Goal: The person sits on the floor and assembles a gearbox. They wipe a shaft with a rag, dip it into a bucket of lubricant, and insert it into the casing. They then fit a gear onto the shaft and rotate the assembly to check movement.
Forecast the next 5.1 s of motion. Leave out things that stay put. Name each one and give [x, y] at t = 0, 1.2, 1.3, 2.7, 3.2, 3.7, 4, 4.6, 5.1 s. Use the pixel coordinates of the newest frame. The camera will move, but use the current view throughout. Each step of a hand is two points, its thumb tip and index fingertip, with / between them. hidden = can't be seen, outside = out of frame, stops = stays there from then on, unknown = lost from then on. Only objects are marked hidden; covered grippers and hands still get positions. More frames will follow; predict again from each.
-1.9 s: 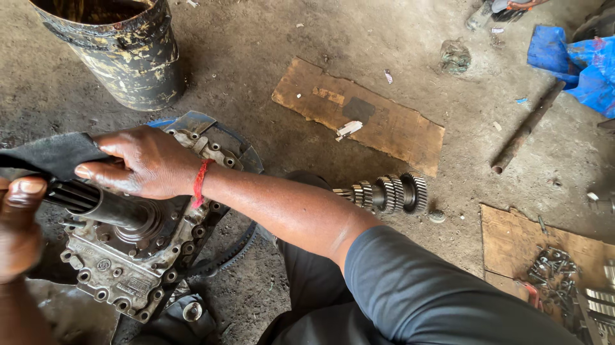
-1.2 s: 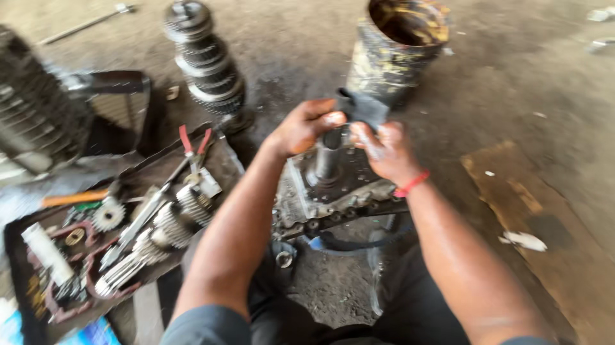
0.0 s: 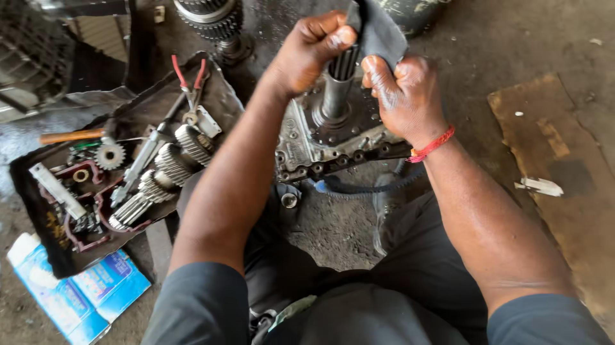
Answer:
dark grey sandpaper sheet: [379, 33] [389, 17] [379, 32] [350, 31] [340, 23] [340, 35] [352, 21] [338, 29] [348, 26]
left hand: [352, 40]/[361, 37] [358, 40]/[352, 17] [344, 36]/[348, 23] [324, 23]/[326, 32] [348, 27]/[343, 27] [317, 39]/[319, 10] [333, 70]/[335, 32] [334, 74]/[330, 30] [334, 81]/[320, 36]
right hand: [370, 60]/[371, 80] [385, 42]/[387, 62] [377, 59]/[381, 75] [386, 65]/[360, 48] [359, 37]/[352, 28] [357, 86]/[351, 45] [376, 54]/[348, 28] [369, 65]/[350, 52] [371, 54]/[338, 36]

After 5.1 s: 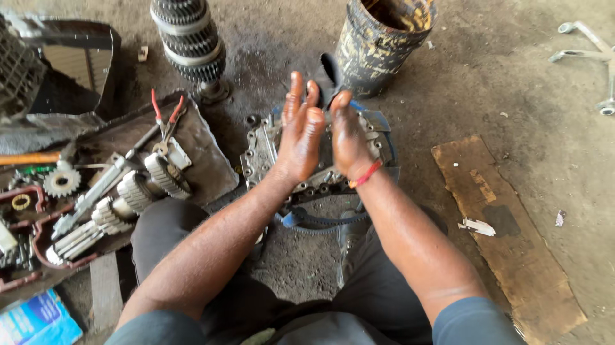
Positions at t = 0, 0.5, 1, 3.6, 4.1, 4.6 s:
dark grey sandpaper sheet: [329, 77] [344, 82] [340, 71] hidden hidden hidden
left hand: [318, 115]/[306, 83] [322, 96]/[323, 87] [334, 91]/[325, 85] [302, 145]/[280, 119] [287, 82]/[316, 110] [286, 84]/[315, 113]
right hand: [347, 97]/[320, 84] [338, 96]/[343, 90] [339, 82]/[338, 77] unknown

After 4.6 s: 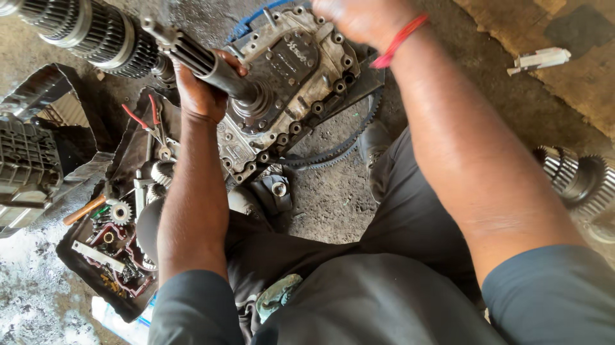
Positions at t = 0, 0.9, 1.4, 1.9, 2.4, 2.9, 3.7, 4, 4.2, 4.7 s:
dark grey sandpaper sheet: hidden [261, 94] [247, 80] [252, 75] hidden hidden hidden hidden hidden hidden
left hand: [168, 47]/[225, 57] [245, 99]/[233, 98] [246, 97]/[240, 95] [233, 94]/[220, 80] [232, 55]/[227, 34] [233, 43]/[223, 31] [243, 37]/[233, 29] [241, 42]/[233, 34] [242, 49]/[233, 37] [243, 38]/[238, 34]

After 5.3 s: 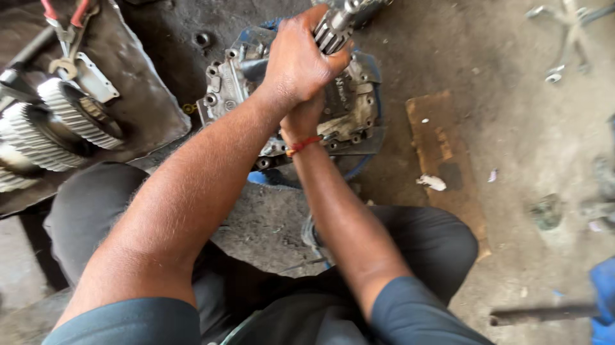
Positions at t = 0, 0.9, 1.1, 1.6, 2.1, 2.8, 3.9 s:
dark grey sandpaper sheet: hidden hidden hidden [307, 85] [290, 77] [282, 85] hidden
left hand: [347, 53]/[330, 30] [342, 42]/[330, 36] [341, 58]/[331, 31] [328, 56]/[311, 31] [298, 83]/[278, 59] [269, 76]/[266, 71] [384, 43]/[360, 35]
right hand: [304, 79]/[298, 64] [284, 96]/[291, 67] [293, 94]/[300, 70] [293, 79]/[304, 77] [292, 75]/[300, 68] [274, 75]/[298, 57] [278, 92]/[282, 73]

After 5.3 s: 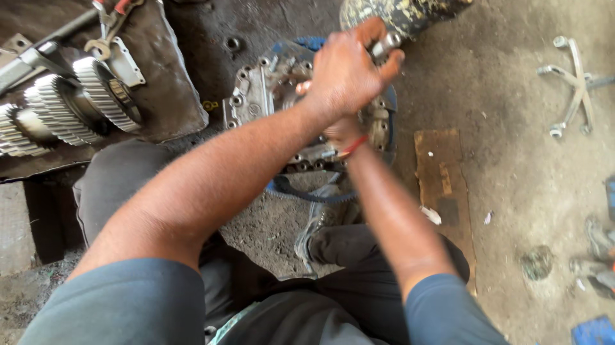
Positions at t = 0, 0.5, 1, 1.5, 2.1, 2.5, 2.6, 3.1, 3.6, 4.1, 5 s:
dark grey sandpaper sheet: hidden hidden [317, 100] [382, 142] [356, 135] [351, 113] [349, 112] hidden hidden hidden hidden
left hand: [398, 57]/[377, 47] [403, 65]/[385, 55] [387, 60]/[371, 31] [349, 109]/[327, 72] [338, 136]/[342, 117] [348, 117]/[336, 109] [346, 115]/[335, 107] [407, 103]/[391, 57] [432, 92]/[413, 78] [424, 84]/[411, 64] [432, 60]/[421, 32]
right hand: [299, 107]/[303, 87] [321, 105]/[315, 83] [302, 104]/[320, 93] [378, 148]/[393, 140] [343, 146]/[356, 134] [353, 100]/[378, 92] [353, 102]/[379, 98] [338, 94]/[346, 92] [326, 112]/[330, 94] [321, 108]/[327, 85] [320, 85]/[332, 73]

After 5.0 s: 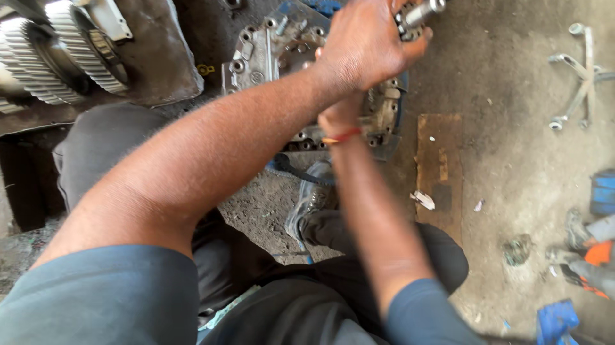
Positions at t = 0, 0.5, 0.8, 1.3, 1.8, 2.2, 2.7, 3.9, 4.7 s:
dark grey sandpaper sheet: hidden hidden hidden [438, 100] [424, 111] [397, 113] [375, 82] [370, 91] hidden
left hand: [427, 36]/[418, 5] [425, 58]/[417, 31] [415, 49]/[407, 19] [377, 96]/[379, 44] [359, 88]/[343, 45] [354, 90]/[350, 41] [359, 93]/[382, 56] [372, 104]/[373, 45] [369, 65]/[354, 51]
right hand: [312, 60]/[325, 49] [323, 78]/[317, 60] [314, 74]/[318, 63] [402, 121]/[422, 96] [394, 130]/[413, 101] [378, 135]/[402, 100] [349, 98]/[372, 66] [376, 104]/[385, 87] [404, 124]/[416, 106]

